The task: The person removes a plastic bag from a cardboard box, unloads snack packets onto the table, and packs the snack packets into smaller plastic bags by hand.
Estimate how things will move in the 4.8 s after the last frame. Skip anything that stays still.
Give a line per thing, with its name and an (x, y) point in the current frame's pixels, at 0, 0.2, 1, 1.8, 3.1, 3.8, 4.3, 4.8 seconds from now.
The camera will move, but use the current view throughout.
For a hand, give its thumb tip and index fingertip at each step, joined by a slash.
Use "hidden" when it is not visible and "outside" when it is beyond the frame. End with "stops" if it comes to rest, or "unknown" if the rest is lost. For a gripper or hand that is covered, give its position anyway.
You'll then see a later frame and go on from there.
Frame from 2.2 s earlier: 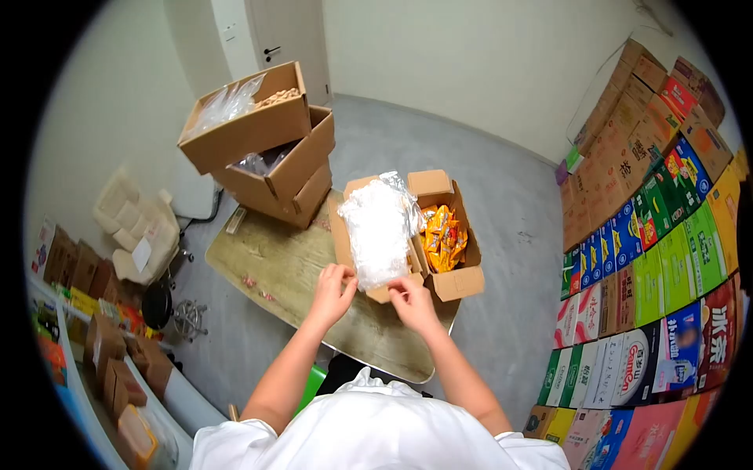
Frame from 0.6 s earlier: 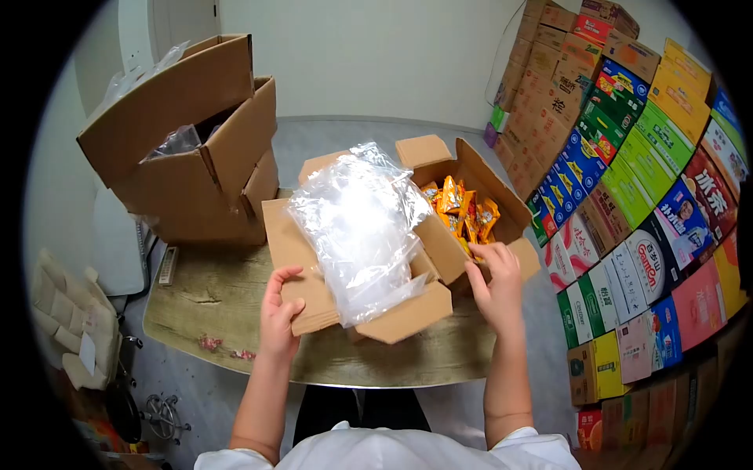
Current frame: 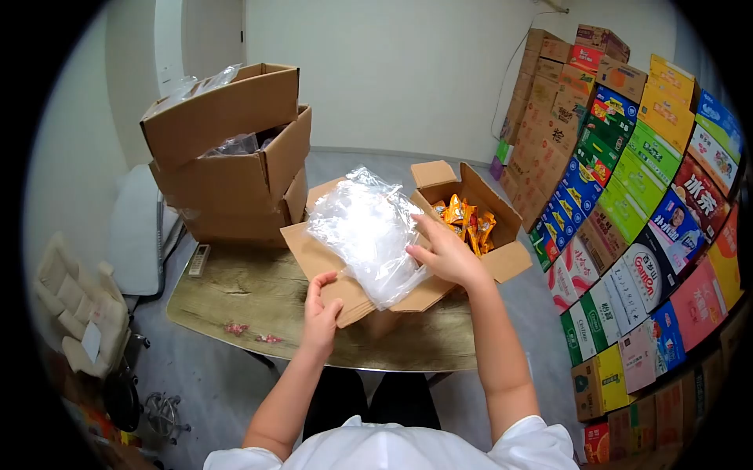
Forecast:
bunch of clear plastic bags: (367, 235) (358, 233) (366, 234) (343, 233) (335, 215) (221, 259) (258, 261) (246, 271)
left hand: (341, 304)/(336, 275) (347, 305)/(337, 279) (366, 296)/(385, 219) (363, 292)/(378, 268) (376, 274)/(351, 198) (229, 326)/(229, 265) (254, 316)/(239, 279) (247, 306)/(232, 267)
right hand: (412, 252)/(415, 218) (397, 256)/(402, 221) (470, 254)/(467, 248) (472, 252)/(462, 240) (367, 225)/(356, 200) (234, 284)/(232, 266) (255, 291)/(273, 285) (290, 357)/(285, 348)

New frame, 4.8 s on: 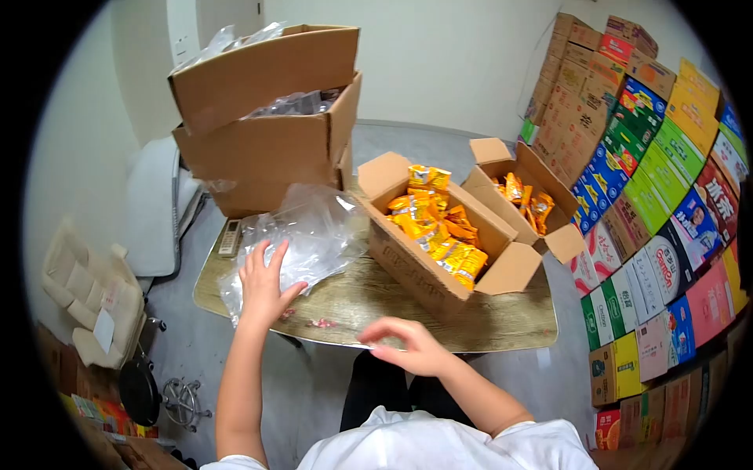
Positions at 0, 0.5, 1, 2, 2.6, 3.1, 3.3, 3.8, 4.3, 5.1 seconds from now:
printed cardboard box: (435, 241) (428, 244) (435, 242) (398, 232) (429, 200) (462, 151) (459, 110) (535, 60) (451, 85) (406, 162)
pile of orange snack packets: (438, 229) (430, 228) (436, 226) hidden (440, 297) (423, 277) (419, 262) (416, 261) stops
left hand: (303, 290)/(286, 245) (363, 240)/(354, 223) (365, 237)/(373, 231) (329, 280)/(338, 262) (377, 276)/(371, 263) (435, 312)/(396, 271) (432, 299)/(416, 264) (427, 322)/(410, 284) (430, 325)/(419, 288) (431, 327)/(420, 288)
right hand: (374, 349)/(365, 338) (505, 306)/(515, 262) (467, 293)/(472, 290) (473, 226)/(460, 222) (487, 235)/(470, 222) (516, 196)/(498, 178) (557, 155)/(536, 140) (577, 99)/(571, 97) (491, 119)/(497, 112) (451, 174)/(444, 159)

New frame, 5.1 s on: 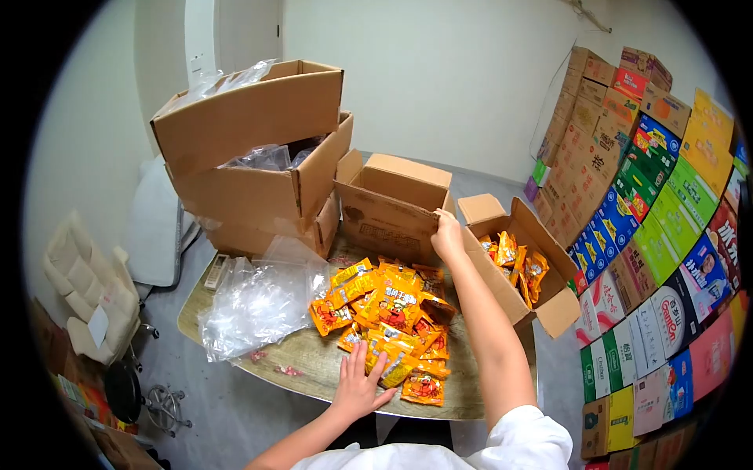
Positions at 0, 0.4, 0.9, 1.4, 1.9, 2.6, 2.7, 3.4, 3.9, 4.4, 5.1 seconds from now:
cardboard box of orange snack packets: (515, 267) (515, 267) (515, 267) (515, 267) (503, 272) (515, 256) stops
pile of orange snack packets: (388, 317) (388, 317) (388, 317) (388, 317) (388, 317) (388, 317) (388, 317) (388, 317) (387, 314) (412, 311) (414, 317)
orange snack packet: (424, 388) (424, 388) (424, 388) (424, 388) (424, 388) (424, 388) (424, 388) (424, 388) (446, 395) (467, 401) (513, 375)
right hand: (439, 231)/(432, 215) (434, 219)/(432, 209) (452, 235)/(456, 212) (554, 268)/(559, 261) (548, 287)/(554, 272) (496, 276)/(509, 257) (504, 280)/(510, 258) (503, 278)/(509, 257) (357, 348)/(359, 322) (431, 354)/(431, 344) (487, 378)/(481, 366)

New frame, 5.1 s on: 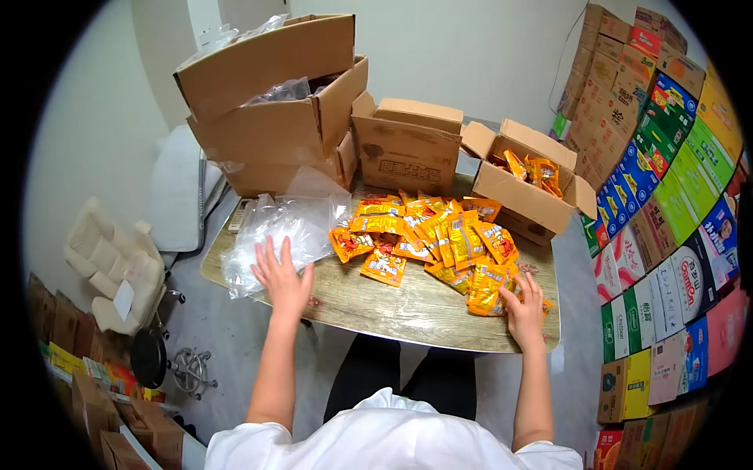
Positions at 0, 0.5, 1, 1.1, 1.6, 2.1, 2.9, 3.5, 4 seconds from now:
small clear plastic bag: hidden (310, 214) (363, 258) (371, 285) (379, 304) (374, 314) (362, 305) (374, 294) (384, 293)
left hand: (309, 268)/(286, 240) (332, 236)/(323, 213) (381, 296)/(397, 274) (394, 314)/(406, 291) (413, 315)/(410, 303) (405, 304)/(401, 309) (395, 317)/(403, 301) (401, 297)/(397, 293) (401, 292)/(392, 299)
right hand: (509, 306)/(503, 292) (497, 309)/(498, 301) (440, 297)/(439, 282) (420, 296)/(426, 277) (414, 314)/(418, 298) (408, 316)/(409, 296) (399, 320)/(400, 307) (406, 318)/(403, 317) (458, 296)/(467, 283)

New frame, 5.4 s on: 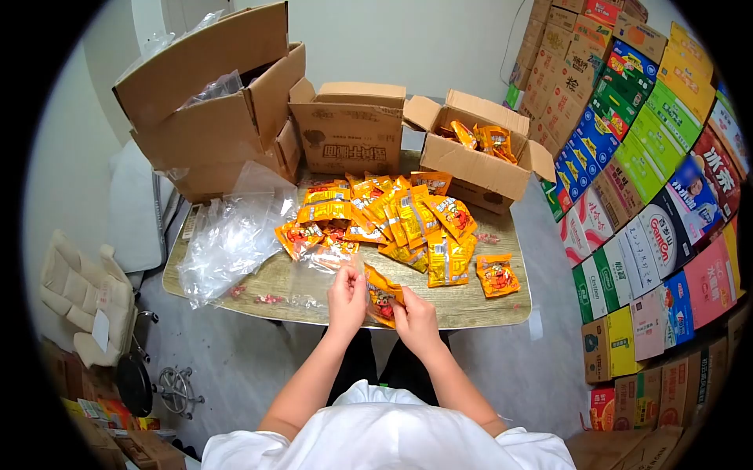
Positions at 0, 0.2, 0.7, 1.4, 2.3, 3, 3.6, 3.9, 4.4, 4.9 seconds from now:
small clear plastic bag: (327, 282) (329, 281) (330, 289) (343, 290) stops
orange snack packet: (384, 295) (384, 299) (377, 288) (381, 290) (384, 293) (382, 294) (380, 295) (382, 296) (365, 295) (356, 289)
orange snack packet: (498, 275) (498, 275) (498, 275) (498, 275) (493, 269) (495, 275) (501, 281) (439, 291) (405, 270) (388, 283)
left hand: (362, 275)/(360, 282) (365, 280)/(363, 285) (384, 292)/(383, 294) (376, 279)/(374, 284) (376, 275)/(372, 283) (372, 280)/(368, 287) (371, 282)/(368, 289) (380, 287)/(376, 289) (394, 282)/(392, 284) (392, 279)/(391, 275)
right hand: (395, 303)/(395, 292) (395, 302)/(396, 293) (383, 298)/(380, 295) (392, 281)/(398, 284) (472, 283)/(496, 261) (484, 274)/(506, 254) (494, 283)/(509, 274) (443, 295)/(451, 265) (400, 279)/(417, 274) (393, 286)/(389, 285)

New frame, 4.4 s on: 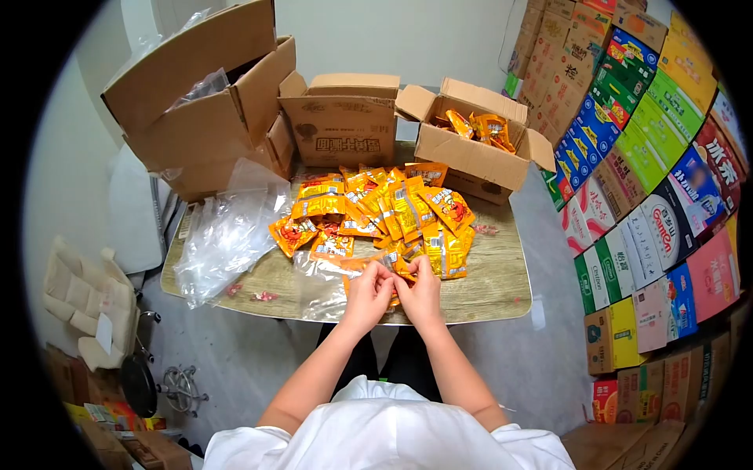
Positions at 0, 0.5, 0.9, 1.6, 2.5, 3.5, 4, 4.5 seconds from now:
small clear plastic bag: (335, 288) (334, 287) (331, 287) (330, 292) (345, 287) (346, 288) (349, 273) (343, 275)
orange snack packet: (359, 291) (349, 286) (345, 287) (337, 292) (342, 290) (329, 287) (323, 273) (321, 275)
orange snack packet: (398, 266) (382, 279) (369, 282) (344, 286) (349, 281) (336, 277) (330, 258) (328, 261)
left hand: (389, 277)/(386, 280) (386, 274)/(385, 270) (384, 282)/(387, 276) (384, 288)/(386, 280) (381, 332)/(385, 290) (391, 308)/(369, 280) (374, 275)/(366, 287) (374, 279)/(367, 295)
right hand: (395, 274)/(412, 269) (389, 281)/(385, 280) (379, 291)/(372, 284) (368, 298)/(366, 287) (387, 319)/(377, 302) (388, 315)/(377, 294) (424, 262)/(444, 238) (464, 268)/(478, 242)

